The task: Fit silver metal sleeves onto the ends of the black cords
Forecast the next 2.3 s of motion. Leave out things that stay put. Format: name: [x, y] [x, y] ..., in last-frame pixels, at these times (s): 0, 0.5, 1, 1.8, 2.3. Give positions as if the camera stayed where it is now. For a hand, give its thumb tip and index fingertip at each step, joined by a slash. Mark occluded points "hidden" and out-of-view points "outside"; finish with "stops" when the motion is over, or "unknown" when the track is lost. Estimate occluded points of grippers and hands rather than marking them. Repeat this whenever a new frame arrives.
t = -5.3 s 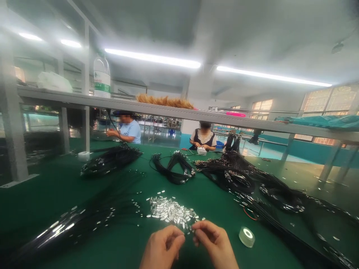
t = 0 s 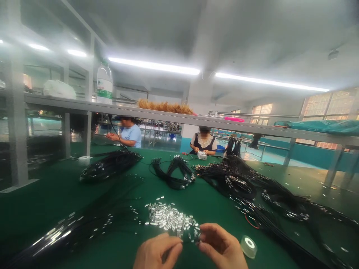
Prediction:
thin black cord: [188, 241] [187, 252] [179, 251] [186, 241] [184, 243]
small silver metal sleeve: [199, 237] [192, 243] [186, 250] [197, 230] [193, 243]
small silver metal sleeve: hidden hidden [199, 233] [193, 236] [188, 238]
right hand: [199, 244]/[199, 231] [196, 257]/[190, 252] [201, 236]/[197, 233] [203, 228]/[198, 230] [195, 236]/[189, 237]

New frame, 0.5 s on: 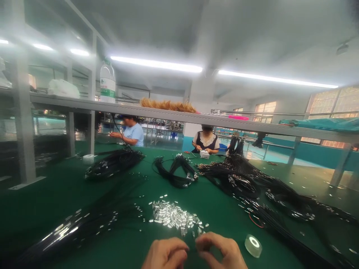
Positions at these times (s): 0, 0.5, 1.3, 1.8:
thin black cord: [191, 250] [184, 249] [191, 239] [188, 241]
small silver metal sleeve: [197, 242] [190, 248] [201, 228] [198, 241]
small silver metal sleeve: hidden [203, 232] [197, 234] [192, 236]
right hand: [201, 255]/[195, 250] [206, 235]/[202, 232] [208, 227]/[202, 229] [200, 235]/[194, 235]

